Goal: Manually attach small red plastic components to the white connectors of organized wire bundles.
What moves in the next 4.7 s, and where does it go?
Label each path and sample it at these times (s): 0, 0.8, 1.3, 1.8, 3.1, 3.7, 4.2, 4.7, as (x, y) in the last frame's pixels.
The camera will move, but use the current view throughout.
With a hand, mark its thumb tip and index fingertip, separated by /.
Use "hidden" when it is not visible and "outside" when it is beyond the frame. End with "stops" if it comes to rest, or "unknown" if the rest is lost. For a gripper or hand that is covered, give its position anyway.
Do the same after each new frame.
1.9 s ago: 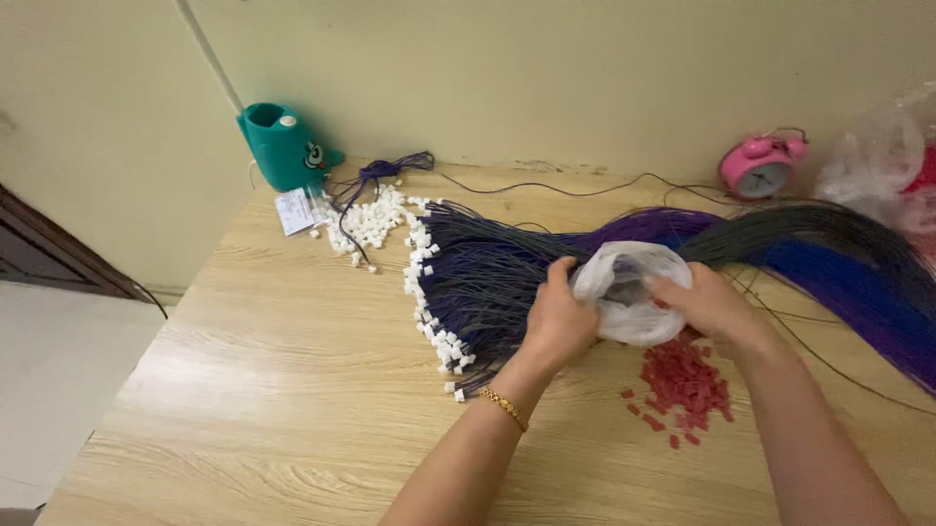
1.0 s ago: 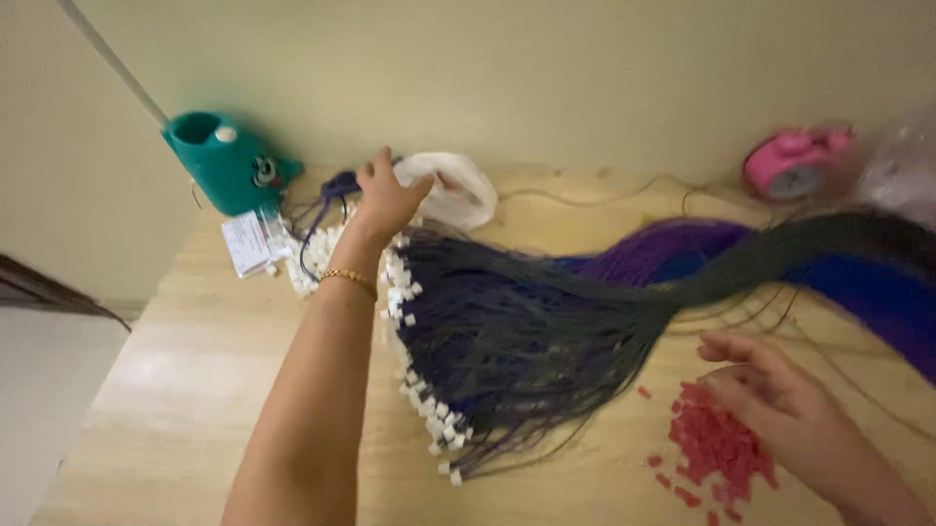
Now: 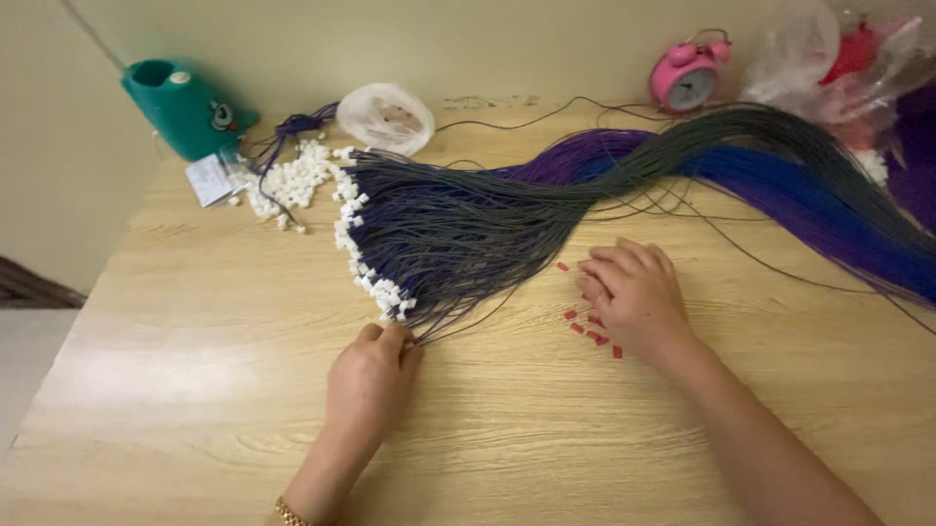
wire set with white connector: (408, 326) (407, 334) (438, 337) (434, 341) (440, 348) (455, 385) (446, 375) (446, 375)
wire set with white connector: hidden hidden hidden hidden hidden hidden (393, 329) (422, 333)
left hand: (417, 345)/(404, 342) (409, 335)/(412, 328) (428, 337)/(428, 321) (428, 342)/(422, 319) (433, 344)/(426, 314) (411, 348)/(406, 326) (395, 335)/(387, 330) (422, 341)/(422, 330)
right hand: (582, 280)/(586, 263) (507, 280)/(514, 281) (454, 350)/(450, 334) (441, 356)/(442, 337) (451, 358)/(439, 342) (456, 386)/(448, 377) (555, 303)/(551, 290) (583, 326)/(590, 313)

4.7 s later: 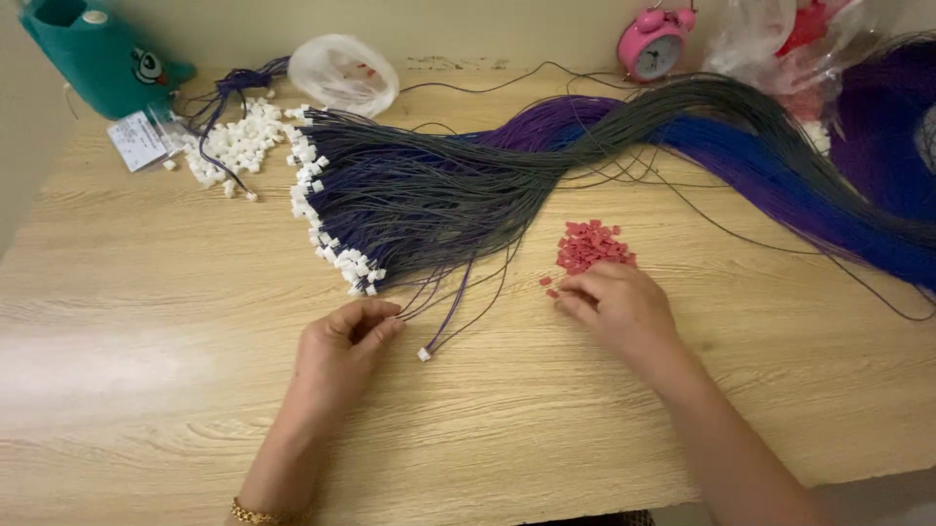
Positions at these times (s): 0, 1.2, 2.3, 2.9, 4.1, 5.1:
wire set with white connector: (395, 317) (400, 316) (395, 317) (402, 322) (373, 341) (373, 341)
left hand: (396, 325)/(395, 314) (389, 312)/(389, 293) (387, 313)/(386, 292) (395, 317)/(392, 294) (367, 303)/(362, 294) (354, 293)/(347, 292)
right hand: (559, 304)/(565, 291) (415, 320)/(415, 305) (408, 326)/(405, 314) (414, 325)/(408, 318) (534, 282)/(539, 269) (521, 256)/(515, 248)

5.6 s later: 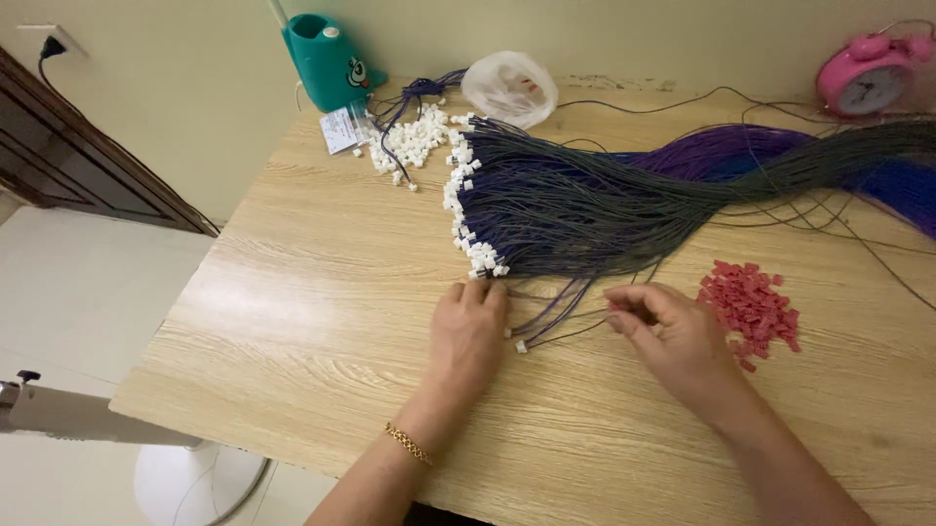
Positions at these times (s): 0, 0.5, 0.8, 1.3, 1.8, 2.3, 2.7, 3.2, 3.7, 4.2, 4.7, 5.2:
small red plastic clip: (610, 308) (557, 303) (541, 299) (543, 300) (544, 300) (545, 299) (543, 304) hidden hidden hidden hidden hidden
left hand: (499, 305)/(499, 287) (525, 304)/(526, 294) (524, 299)/(526, 294) (529, 294)/(536, 293) (530, 294)/(529, 285) (530, 294)/(528, 282) (530, 297)/(525, 281) (533, 305)/(527, 285) (503, 292)/(496, 278) (524, 264)/(507, 251) (522, 279)/(516, 265) (508, 258)/(501, 242)
right hand: (619, 316)/(611, 296) (563, 306)/(557, 294) (544, 308)/(547, 295) (544, 305)/(551, 289) (545, 307)/(551, 294) (545, 306)/(551, 297) (550, 309)/(545, 300) (544, 320)/(548, 317) (621, 312)/(616, 299) (762, 399)/(763, 381) (737, 379)/(746, 369) (730, 369)/(741, 365)

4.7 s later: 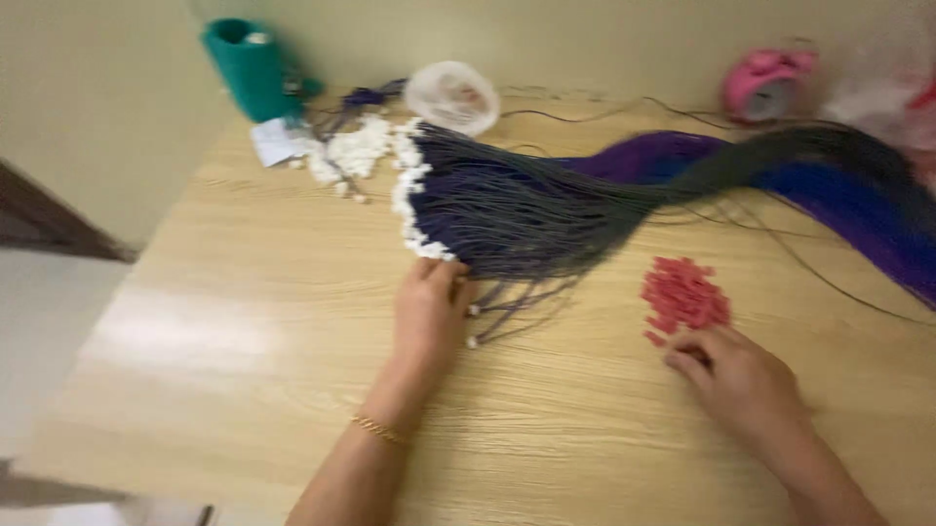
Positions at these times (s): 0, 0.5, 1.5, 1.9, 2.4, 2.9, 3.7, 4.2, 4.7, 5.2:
large bundle of gray, blue and purple wires: (585, 205) (585, 205) (585, 205) (585, 205) (585, 205) (585, 205) (570, 176) (576, 183) stops
wire set with white connector: (472, 342) (472, 342) (472, 342) (472, 342) (472, 342) (472, 342) (472, 342) (472, 342) (472, 342) (499, 369)
wire set with white connector: (450, 328) (450, 328) (450, 328) (450, 328) (450, 328) (450, 328) (450, 328) (450, 328) (450, 328) (473, 343)
wire set with white connector: (474, 310) (474, 310) (474, 310) (474, 310) (474, 310) (474, 310) (474, 310) (474, 310) (460, 299) (512, 338)
small red plastic clip: hidden hidden (581, 331) (514, 296) hidden hidden hidden hidden hidden hidden
left hand: (468, 284)/(462, 271) (452, 264)/(445, 249) (441, 247)/(446, 237) (438, 257)/(443, 249) (446, 260)/(447, 247) (451, 263)/(441, 256) (432, 276)/(410, 249) (425, 288)/(414, 258) (428, 282)/(423, 269) (437, 301)/(431, 287)
right hand: (670, 359)/(677, 349) (663, 350)/(672, 345) (596, 338)/(584, 319) (525, 300)/(515, 292) (494, 254)/(486, 251) (523, 233)/(516, 233) (447, 209)/(446, 204) (466, 211)/(463, 206) (474, 320)/(466, 304) (521, 340)/(513, 332)

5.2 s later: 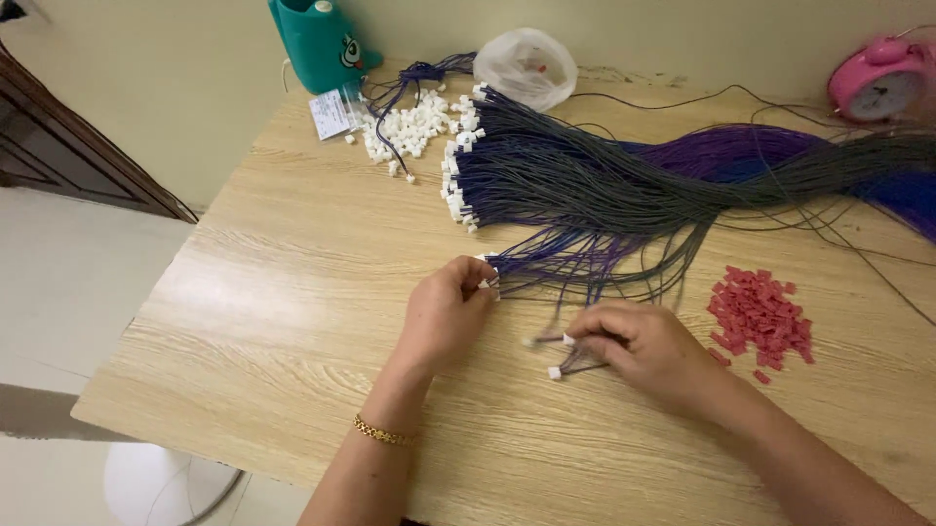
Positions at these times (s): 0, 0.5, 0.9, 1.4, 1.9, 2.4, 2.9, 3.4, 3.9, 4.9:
wire set with white connector: (554, 373) (521, 357) stops
wire set with white connector: (529, 342) (507, 337) stops
wire set with white connector: (569, 340) (535, 327) stops
wire set with white connector: (494, 292) (498, 296) (512, 293) (513, 300) (514, 303) (512, 311) (509, 327) stops
left hand: (494, 293)/(487, 278) (498, 299)/(489, 269) (508, 288)/(496, 264) (507, 293)/(495, 267) (508, 297)/(499, 270) (513, 310)/(508, 275) (493, 281)/(508, 274) (486, 281)/(492, 278) (492, 292)/(497, 287) (494, 288)/(499, 284)
right hand: (580, 344)/(571, 335) (515, 302)/(508, 291) (526, 299)/(527, 278) (523, 309)/(517, 294) (523, 313)/(520, 305) (527, 321)/(532, 314) (731, 360)/(737, 351) (723, 339)/(726, 335) (741, 325)/(744, 333) (701, 290)/(696, 296)

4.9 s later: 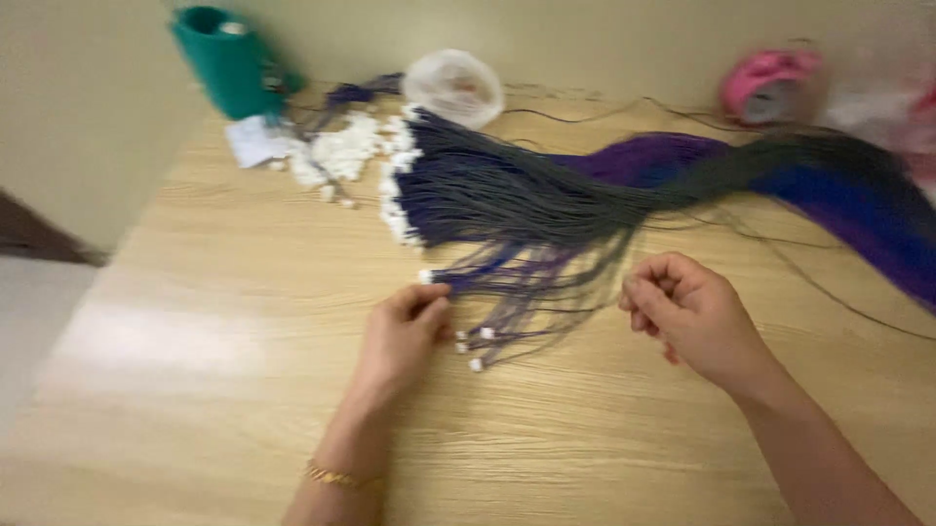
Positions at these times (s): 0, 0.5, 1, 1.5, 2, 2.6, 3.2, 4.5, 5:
wire set with white connector: (445, 300) (438, 296) (439, 306) (443, 311) (457, 316) (467, 330) stops
wire set with white connector: hidden hidden hidden hidden hidden (440, 292) hidden (457, 299) (459, 299)
left hand: (443, 301)/(447, 296) (437, 300)/(443, 289) (439, 303)/(431, 277) (441, 310)/(429, 277) (452, 315)/(441, 280) (439, 307)/(439, 288) (462, 300)/(457, 291) (456, 300)/(456, 288) (449, 298)/(443, 279)
right hand: (634, 283)/(630, 290) (457, 303)/(446, 288) (455, 315)/(447, 299) (457, 317)/(442, 301) (464, 326)/(465, 316) (639, 317)/(626, 302) (662, 340)/(669, 330) (464, 280)/(454, 272) (477, 314)/(469, 304)

